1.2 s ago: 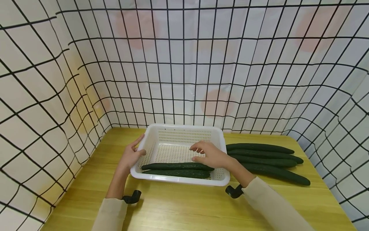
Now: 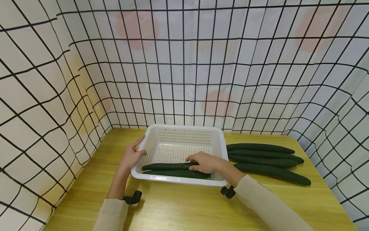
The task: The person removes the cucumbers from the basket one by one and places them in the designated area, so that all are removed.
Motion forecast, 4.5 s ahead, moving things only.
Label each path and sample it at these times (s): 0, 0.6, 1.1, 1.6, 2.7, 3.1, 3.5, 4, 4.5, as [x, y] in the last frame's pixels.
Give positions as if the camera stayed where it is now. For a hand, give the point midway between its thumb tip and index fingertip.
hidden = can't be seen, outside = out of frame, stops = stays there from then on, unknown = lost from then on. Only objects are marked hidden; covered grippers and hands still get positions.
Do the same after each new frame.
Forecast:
dark green cucumber: [178, 166] [177, 166] [176, 167] [176, 163] [181, 147] [199, 144] [218, 143] [239, 151] [257, 157]
right hand: [190, 165] [188, 167] [185, 168] [185, 163] [196, 147] [214, 144] [233, 145] [253, 151] [271, 159]

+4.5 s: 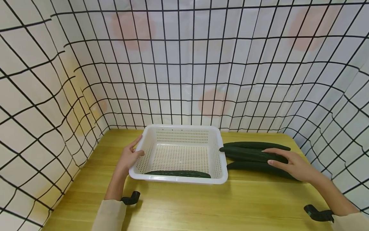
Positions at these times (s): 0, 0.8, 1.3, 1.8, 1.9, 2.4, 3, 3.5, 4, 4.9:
dark green cucumber: [254, 155] [262, 170] [264, 175] [265, 176] [265, 176] [269, 180] stops
right hand: [268, 156] [274, 173] [270, 176] [269, 177] [268, 176] [258, 159] [233, 152] [215, 152] [197, 153] [182, 166]

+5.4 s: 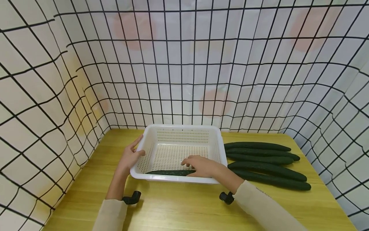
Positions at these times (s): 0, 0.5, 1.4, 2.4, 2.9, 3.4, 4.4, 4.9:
dark green cucumber: [179, 173] [183, 173] [185, 169] [180, 159] [188, 153] [207, 151] [248, 155] [259, 165]
right hand: [186, 170] [188, 174] [187, 169] [185, 160] [195, 154] [214, 152] [256, 155] [266, 165]

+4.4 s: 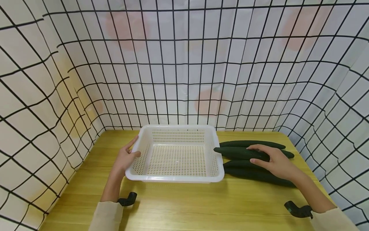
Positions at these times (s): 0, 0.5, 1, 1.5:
dark green cucumber: [243, 153] [253, 163] [257, 177] [256, 182]
right hand: [251, 154] [261, 164] [264, 177] [260, 182]

